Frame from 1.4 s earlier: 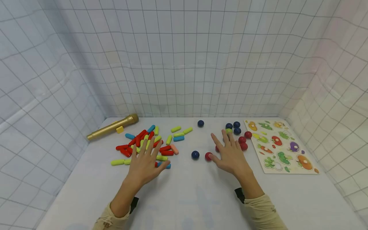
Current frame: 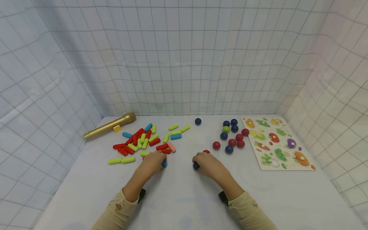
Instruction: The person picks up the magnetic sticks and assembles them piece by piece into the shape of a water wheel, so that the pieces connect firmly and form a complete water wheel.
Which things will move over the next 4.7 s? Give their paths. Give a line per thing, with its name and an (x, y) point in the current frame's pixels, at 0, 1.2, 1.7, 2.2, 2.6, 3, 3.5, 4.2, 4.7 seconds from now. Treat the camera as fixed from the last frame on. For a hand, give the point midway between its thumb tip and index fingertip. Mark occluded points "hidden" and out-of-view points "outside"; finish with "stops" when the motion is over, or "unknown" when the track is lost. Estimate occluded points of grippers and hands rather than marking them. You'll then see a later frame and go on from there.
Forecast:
light blue magnetic stick: (164, 164) (182, 168) (188, 171) (192, 177) (192, 182) (195, 183) (191, 180) (192, 180) (199, 180)
lime green magnetic stick: (160, 156) (160, 156) (160, 156) (160, 156) (161, 158) (161, 158) (171, 162) (188, 170) (188, 177)
red magnetic stick: hidden (147, 160) (147, 160) (147, 160) (147, 160) (147, 160) (147, 160) (147, 160) (156, 161)
left hand: (159, 165) (176, 171) (181, 174) (156, 157) (155, 158) (154, 157) (165, 163) (181, 172) unknown

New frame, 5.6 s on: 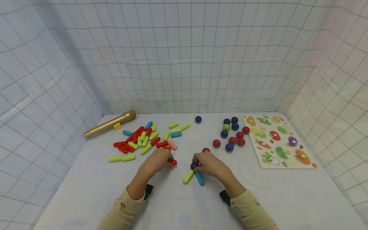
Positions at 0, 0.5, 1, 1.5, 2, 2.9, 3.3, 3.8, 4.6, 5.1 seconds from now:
lime green magnetic stick: (189, 176) (189, 178) (191, 179) (193, 180) (196, 180) (200, 176) (202, 176) (204, 177) hidden hidden
red magnetic stick: (173, 162) (184, 167) (185, 169) (184, 172) (185, 176) (189, 177) (191, 178) (192, 179) (195, 178) (197, 178)
red magnetic stick: (166, 148) (166, 148) (166, 148) (167, 150) (173, 159) (186, 166) (184, 169) (184, 171) (185, 173) (186, 174)
pink magnetic stick: (172, 145) (172, 145) (172, 145) (172, 145) (172, 145) (172, 145) (172, 145) (174, 148) (181, 158) (186, 164)
left hand: (167, 165) (179, 169) (177, 165) (160, 149) (167, 160) (179, 169) (177, 164) (170, 147) (175, 158) (181, 166)

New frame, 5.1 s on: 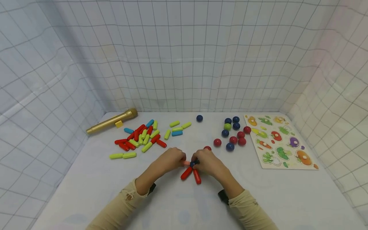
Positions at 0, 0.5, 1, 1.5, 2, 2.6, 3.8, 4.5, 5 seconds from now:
dark blue magnetic ball: (194, 164) (194, 164) (194, 165) (193, 165) (193, 164) (193, 164) (184, 165) stops
light blue magnetic stick: hidden hidden hidden hidden (199, 156) (200, 157) (194, 161) (194, 160) (191, 156)
lime green magnetic stick: hidden hidden hidden hidden (204, 165) (203, 166) (193, 172) (194, 171) (196, 165)
red magnetic stick: (197, 177) (200, 176) (200, 176) (200, 176) (199, 175) (197, 175) (184, 177) (185, 178) (191, 175)
red magnetic stick: (186, 173) (189, 176) (189, 176) (189, 176) (188, 175) (186, 175) hidden hidden (179, 177)
red magnetic stick: (162, 143) (163, 144) (165, 144) (185, 157) (188, 159) hidden (179, 151) (179, 152) hidden
red magnetic ball: (208, 149) (208, 149) (208, 149) (208, 149) (204, 148) (207, 148) (204, 154) (201, 154) (196, 149)
left hand: (181, 164) (159, 144) (159, 142) (178, 156) (183, 161) (189, 165) (181, 167) stops
right hand: (187, 165) (186, 166) (186, 166) (186, 165) (196, 150) (197, 151) (198, 155) (197, 154) (222, 146)

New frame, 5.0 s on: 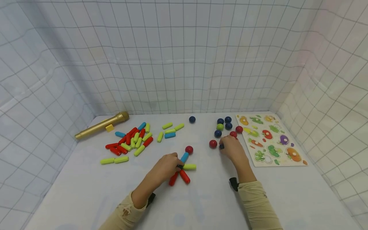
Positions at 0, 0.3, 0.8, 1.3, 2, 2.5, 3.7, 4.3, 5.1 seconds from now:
light blue magnetic stick: (185, 158) (183, 156) (183, 156) (182, 156) (175, 154) hidden hidden hidden hidden
lime green magnetic stick: (190, 167) (190, 165) (190, 164) (190, 164) (184, 158) (183, 157) (180, 158) hidden hidden
red magnetic stick: (185, 177) (187, 175) (187, 174) (188, 174) (190, 167) (189, 166) (189, 164) (182, 157) hidden
red magnetic stick: (173, 180) (176, 179) (177, 179) (177, 179) (185, 177) (185, 176) (191, 175) (189, 167) (191, 164)
pink magnetic stick: hidden hidden hidden hidden (173, 180) (175, 180) (182, 183) (188, 177) (188, 176)
red magnetic stick: hidden hidden hidden hidden hidden hidden (172, 181) (179, 181) (180, 181)
red magnetic ball: (189, 150) (185, 149) (185, 148) (184, 148) (173, 149) (171, 150) (164, 157) (154, 167) (156, 169)
dark blue magnetic ball: (222, 146) (223, 148) (204, 159) (199, 159) (188, 151) (186, 150) (180, 152) (164, 155) (165, 155)
red magnetic ball: (213, 144) (213, 144) (213, 144) (213, 144) (214, 146) (207, 157) (198, 160) (184, 152) (184, 151)
red magnetic ball: (234, 141) (234, 141) (234, 141) (234, 141) (234, 141) (234, 141) (234, 141) (235, 140) (204, 161)
right hand: (215, 147) (216, 149) (197, 161) (191, 161) (205, 149) (199, 158) (202, 150) (227, 143) (198, 161)

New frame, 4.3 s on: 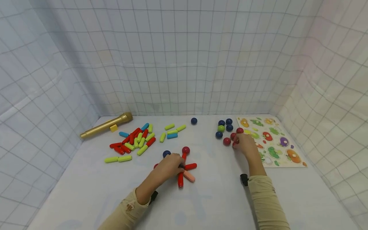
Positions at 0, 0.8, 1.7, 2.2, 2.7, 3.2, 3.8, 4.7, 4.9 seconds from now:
light blue magnetic stick: hidden hidden hidden (177, 178) (177, 180) (178, 180) (178, 178) (187, 179) (187, 179)
red magnetic stick: (190, 167) (192, 164) (190, 163) (184, 155) hidden hidden hidden hidden hidden
pink magnetic stick: (189, 176) (190, 176) (191, 173) (192, 163) (193, 162) (193, 161) (192, 163) (188, 155) (187, 154)
red magnetic stick: (181, 180) (181, 181) (184, 179) (193, 172) (193, 172) (193, 171) (193, 171) (194, 163) (194, 165)
red magnetic ball: (156, 166) (158, 168) (166, 182) (171, 190) (172, 191) (172, 191) (172, 190) (189, 191) (189, 191)
dark blue magnetic ball: (167, 154) (167, 154) (163, 157) (160, 165) (158, 173) (158, 173) (163, 179) (171, 189) (171, 189)
red magnetic ball: (186, 151) (186, 150) (181, 150) (166, 155) (166, 156) (166, 156) (166, 156) (160, 169) (160, 169)
red magnetic ball: (236, 141) (205, 161) (198, 157) (185, 150) (184, 149) (184, 150) (184, 150) (171, 153) (171, 153)
red magnetic ball: (227, 141) (227, 141) (227, 141) (225, 141) (207, 156) (200, 158) (201, 158) (189, 150) (189, 150)
dark blue magnetic ball: (219, 135) (219, 135) (219, 135) (219, 135) (219, 135) (219, 135) (219, 135) (217, 140) (215, 147)
right hand: (228, 145) (199, 161) (198, 151) (218, 141) (201, 156) (194, 159) (194, 159) (209, 141) (207, 148)

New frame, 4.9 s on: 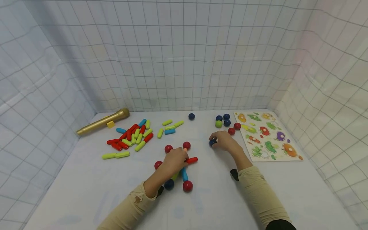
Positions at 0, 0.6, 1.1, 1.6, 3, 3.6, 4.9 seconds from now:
dark blue magnetic ball: hidden hidden hidden (181, 162) (191, 160) stops
lime green magnetic stick: (175, 177) hidden hidden (175, 173) (182, 165) stops
red magnetic stick: (192, 160) (193, 161) (193, 160) (189, 161) hidden (203, 168) (202, 172)
red magnetic ball: (187, 186) (187, 186) (188, 186) (188, 185) (182, 183) (181, 181) (178, 182)
dark blue magnetic ball: (169, 185) (169, 185) (169, 185) (169, 183) (171, 169) (170, 167) (170, 166)
red magnetic ball: (158, 165) (159, 165) (159, 165) hidden (174, 150) (176, 149) (179, 147)
red magnetic ball: (168, 149) (169, 149) (169, 148) (169, 147) (190, 143) (191, 142) (195, 144)
red magnetic ball: (186, 146) (187, 146) (187, 145) (187, 145) (209, 148) hidden hidden
dark blue magnetic ball: (212, 142) (205, 155) (202, 157) hidden (211, 173) (211, 173) (210, 178)
lime green magnetic stick: (122, 155) (122, 155) (122, 155) (122, 155) hidden (169, 155) (175, 156)
left hand: (182, 163) (182, 162) (182, 162) (172, 162) (132, 146) (164, 155) (161, 151)
right hand: (205, 143) (198, 156) (195, 158) (183, 158) (184, 163) stops

